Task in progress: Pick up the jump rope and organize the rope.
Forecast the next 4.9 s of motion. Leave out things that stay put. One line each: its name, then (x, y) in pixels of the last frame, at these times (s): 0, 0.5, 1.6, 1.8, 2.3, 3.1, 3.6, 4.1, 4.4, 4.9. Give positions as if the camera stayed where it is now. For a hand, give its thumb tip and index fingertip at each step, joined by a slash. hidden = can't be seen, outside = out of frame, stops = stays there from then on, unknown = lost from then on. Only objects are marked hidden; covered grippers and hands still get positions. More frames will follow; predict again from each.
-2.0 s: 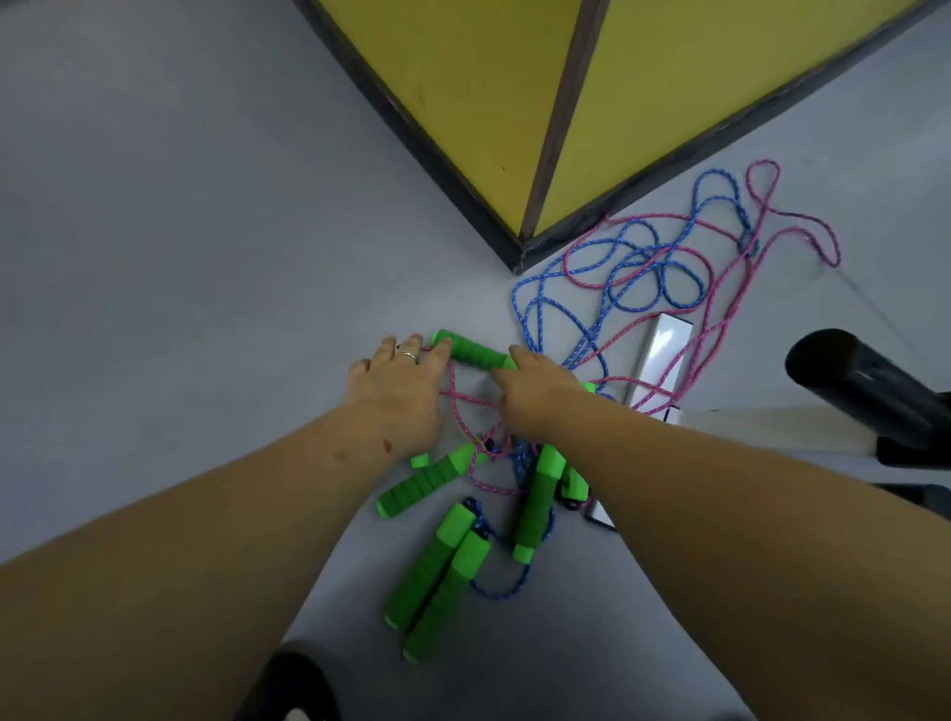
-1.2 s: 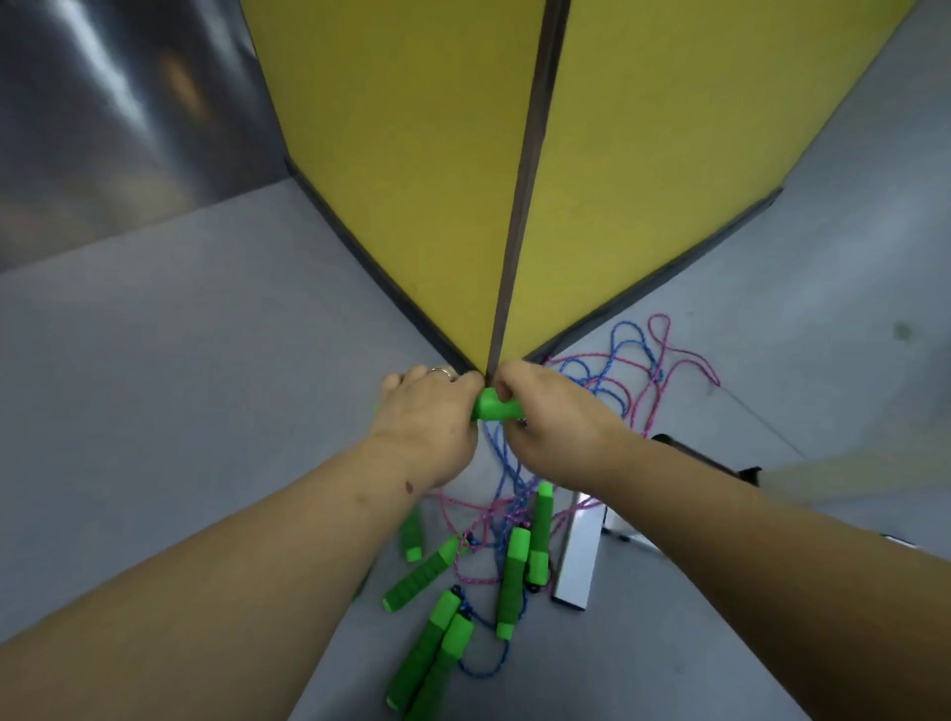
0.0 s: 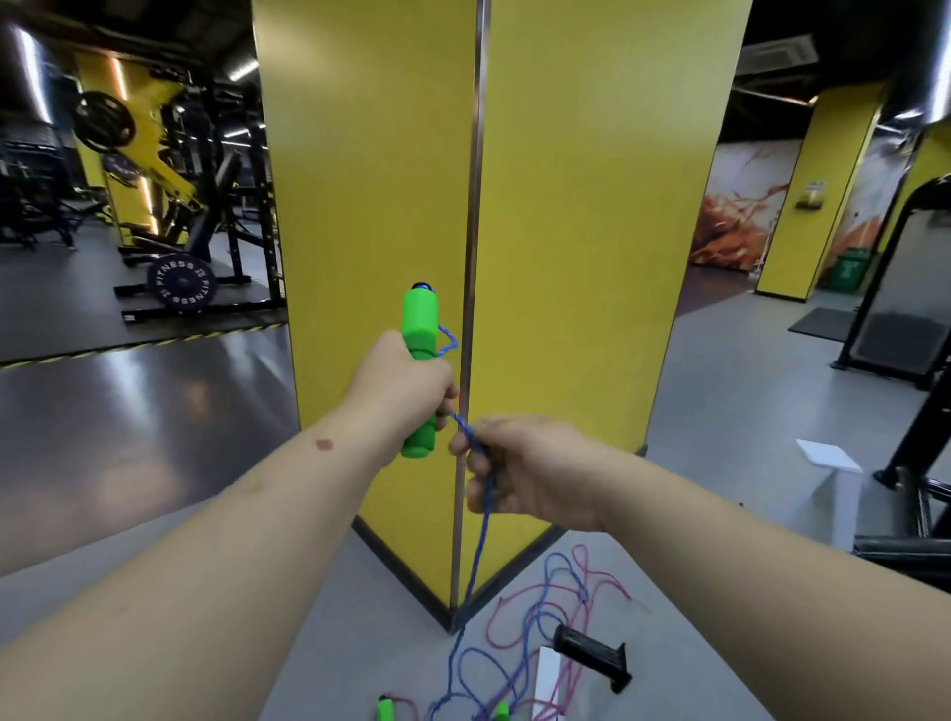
blue jump rope with green handles: (422, 364) (467, 395) (462, 405) (481, 391) (505, 426) (483, 424) (444, 398) (404, 339) (478, 393) (442, 382)
left hand: (439, 371)/(432, 364) (507, 382)/(497, 381) (503, 377)/(488, 378) (530, 374)/(510, 364) (553, 410)/(534, 395) (533, 416)/(511, 387) (485, 372)/(466, 365) (455, 326)/(424, 314) (535, 380)/(510, 355) (490, 355)/(472, 353)
right hand: (474, 427)/(453, 450) (509, 322)/(494, 339) (530, 329)/(503, 345) (532, 321)/(510, 341) (538, 298)/(513, 314) (520, 290)/(499, 298) (504, 343)/(481, 353) (498, 391)/(473, 422) (522, 281)/(497, 305) (504, 316)/(487, 323)

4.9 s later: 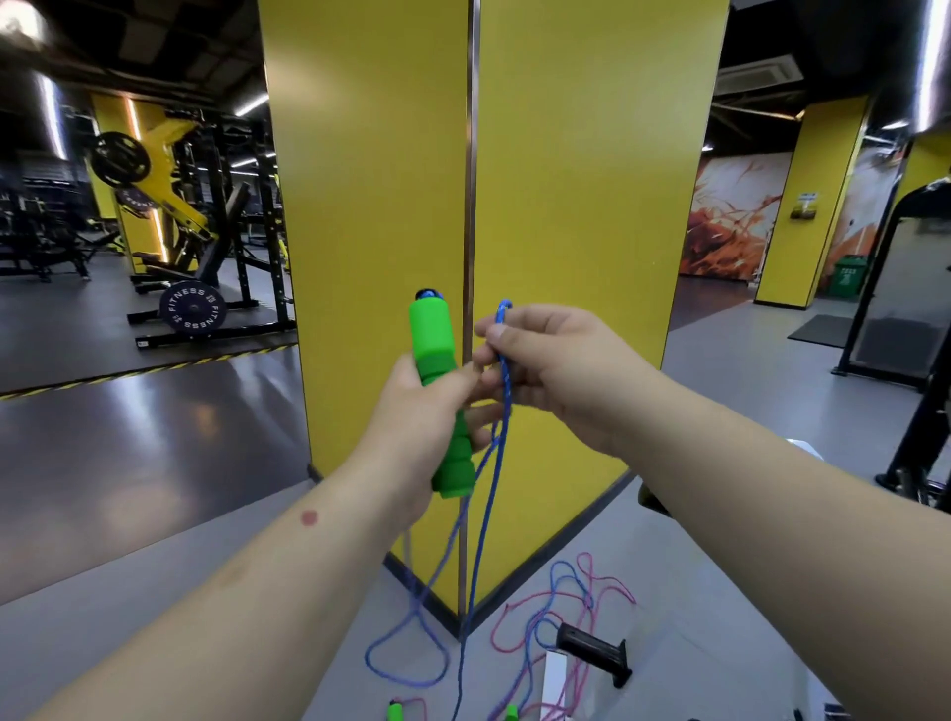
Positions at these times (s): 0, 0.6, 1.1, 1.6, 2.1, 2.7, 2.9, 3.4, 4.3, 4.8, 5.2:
blue jump rope with green handles: (441, 387) (419, 347) (402, 284) (416, 318) (445, 394) (415, 470) (426, 514) (422, 513) (454, 478) (453, 480) (449, 437)
left hand: (480, 364)/(465, 363) (465, 328)/(440, 324) (453, 276)/(422, 262) (468, 315)/(438, 303) (491, 397)/(467, 366) (454, 464)/(427, 455) (457, 503)/(440, 496) (459, 514)/(434, 501) (487, 478)/(467, 460) (492, 473)/(474, 455) (489, 438)/(463, 422)
right hand: (490, 331)/(476, 337) (493, 349)/(474, 347) (469, 394)/(452, 402) (476, 354)/(460, 364) (486, 336)/(470, 336) (467, 505)/(456, 508) (466, 502)/(459, 503) (467, 570)/(456, 573) (494, 468)/(477, 456) (489, 430)/(479, 434) (486, 489)/(480, 494)

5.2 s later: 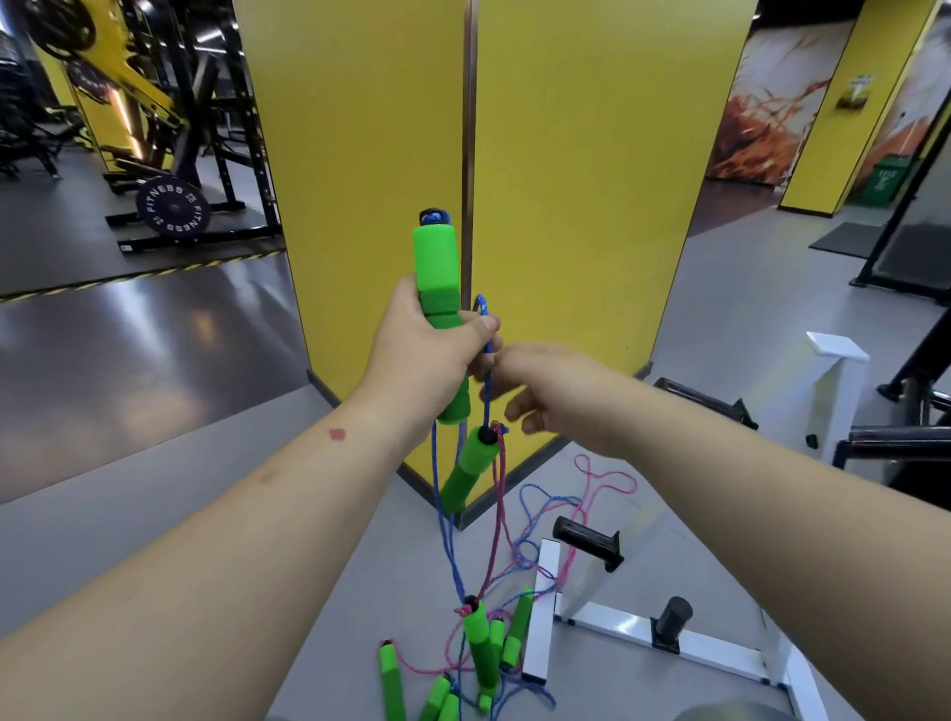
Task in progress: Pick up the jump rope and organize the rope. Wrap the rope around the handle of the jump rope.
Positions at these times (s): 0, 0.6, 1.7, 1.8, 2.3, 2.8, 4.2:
blue jump rope with green handles: (443, 320) (413, 283) (465, 323) (467, 319) (464, 313) (463, 318) (459, 271)
left hand: (491, 320)/(460, 301) (460, 283)/(427, 257) (507, 355)/(462, 306) (490, 356)/(459, 307) (484, 348)/(475, 296) (451, 367)/(444, 300) (432, 321)/(446, 302)
right hand: (486, 379)/(479, 386) (504, 434)/(494, 398) (483, 247)/(482, 257) (487, 245)/(483, 253) (514, 344)/(475, 303) (480, 230)/(476, 272) (493, 257)/(517, 265)

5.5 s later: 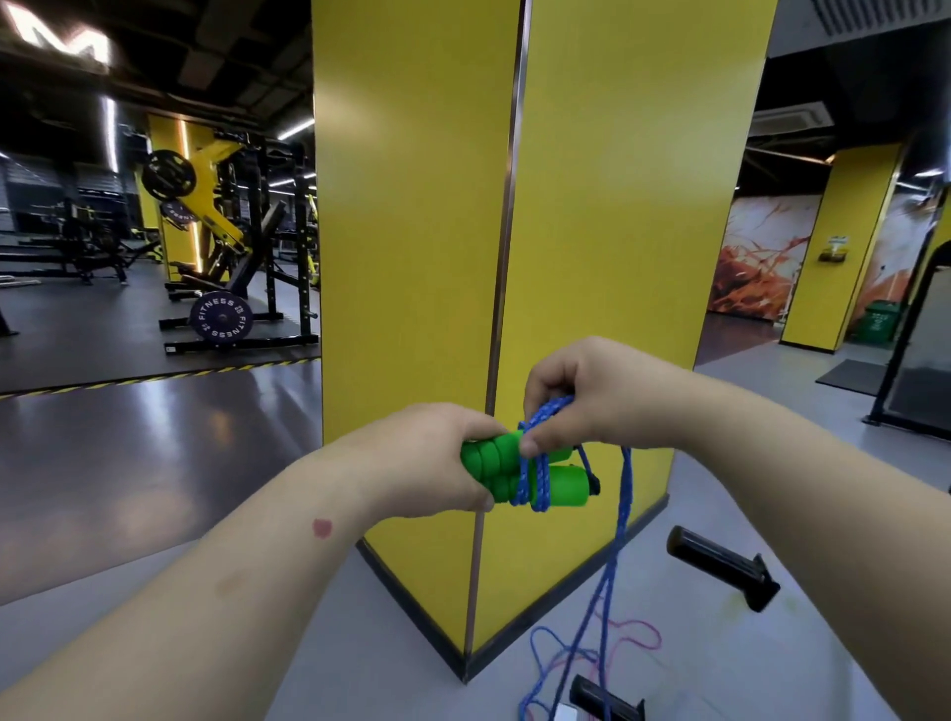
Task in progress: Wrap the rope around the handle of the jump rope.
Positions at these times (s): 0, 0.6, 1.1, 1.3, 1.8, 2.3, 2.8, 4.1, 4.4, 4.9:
blue jump rope with green handles: (516, 470) (507, 394) (561, 453) (549, 396) (548, 447) (498, 336) (555, 449) (491, 348) (457, 342) (450, 331)
left hand: (497, 498)/(517, 448) (501, 423)/(480, 384) (525, 477)/(549, 415) (514, 430)/(507, 378) (518, 452)/(516, 408) (477, 349)/(459, 328) (509, 446)/(513, 404) (487, 386)/(491, 383) (477, 376)/(489, 374) (479, 360)/(465, 352)
right hand: (515, 451)/(533, 431) (525, 420)/(524, 461) (537, 384)/(548, 383) (552, 409)/(571, 409) (522, 400)/(544, 389) (515, 391)/(518, 436) (528, 390)/(542, 378) (533, 379)/(524, 405) (536, 390)/(518, 400) (532, 398)/(558, 388)

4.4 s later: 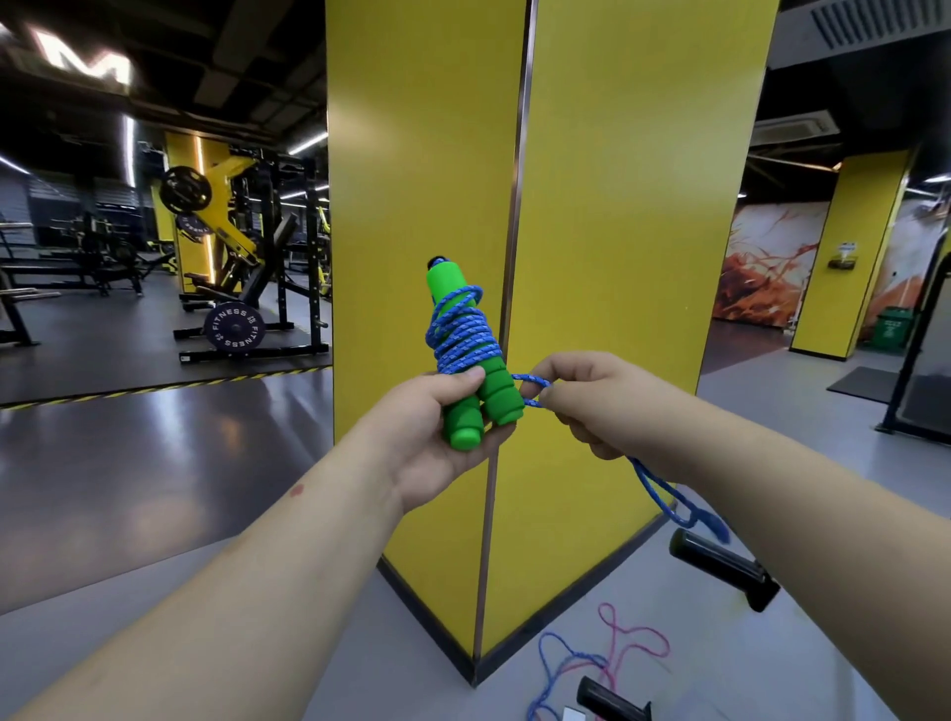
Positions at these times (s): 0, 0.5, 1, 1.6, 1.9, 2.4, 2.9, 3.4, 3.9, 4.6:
blue jump rope with green handles: (467, 351) (460, 340) (447, 340) (481, 363) (528, 455) (543, 479) (490, 323) (500, 347) (484, 353) (470, 356)
left hand: (485, 382)/(495, 380) (487, 367)/(474, 360) (464, 365)/(481, 362) (477, 386)/(463, 366) (510, 440)/(509, 413) (487, 462)/(503, 419) (473, 359)/(479, 366) (475, 368)/(479, 384) (469, 379)/(480, 392) (475, 382)/(479, 389)
right hand: (539, 394)/(523, 403) (535, 401)/(559, 392) (528, 417)/(512, 441) (515, 405)/(543, 424) (524, 432)/(527, 425) (500, 398)/(502, 386) (512, 435)/(511, 418) (498, 473)/(503, 455) (476, 473)/(499, 456) (521, 382)/(503, 394)

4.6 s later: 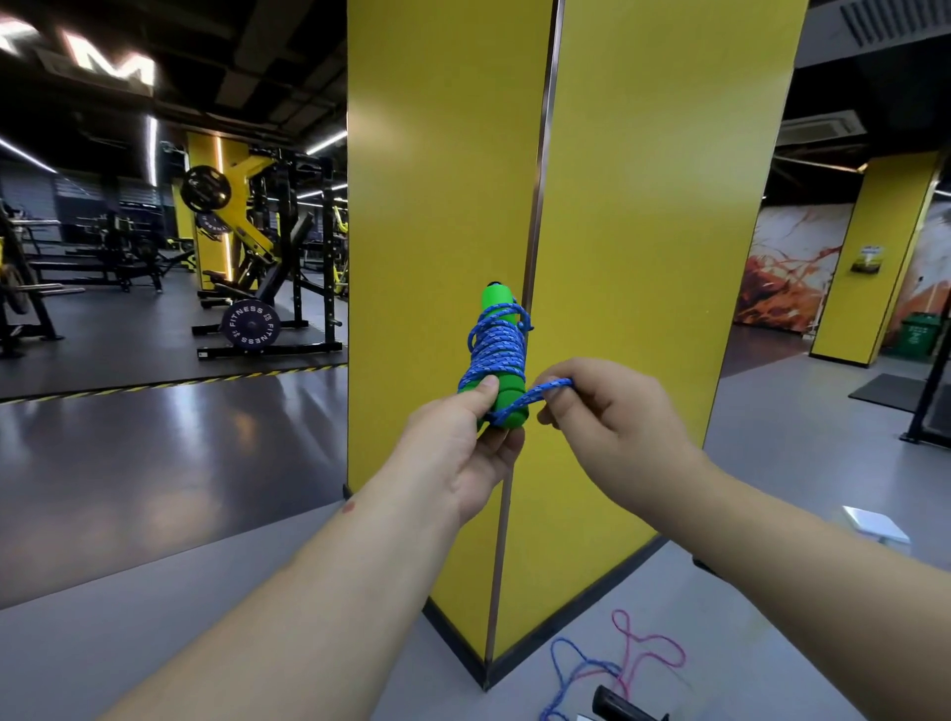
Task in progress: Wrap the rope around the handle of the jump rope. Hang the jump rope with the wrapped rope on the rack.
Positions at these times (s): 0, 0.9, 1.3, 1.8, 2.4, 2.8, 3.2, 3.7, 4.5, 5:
blue jump rope with green handles: (498, 358) (496, 368) (536, 437) (588, 508) (575, 512) (574, 509) (615, 521) (666, 557) (690, 577) (694, 579)
left hand: (501, 385)/(505, 392) (502, 398)/(507, 399) (542, 468)/(558, 461) (596, 543)/(605, 505) (570, 542)/(581, 531) (562, 537)/(570, 538) (634, 525)/(626, 543) (686, 546)/(686, 571) (702, 560)/(702, 594) (703, 559)/(706, 596)
right hand: (551, 386)/(533, 397) (548, 377)/(522, 392) (564, 424)/(568, 446) (601, 490)/(598, 491) (587, 484)/(586, 491) (589, 482)/(588, 487) (637, 499)/(641, 507) (687, 522)/(693, 533) (724, 533)/(725, 537) (709, 524)/(707, 528)

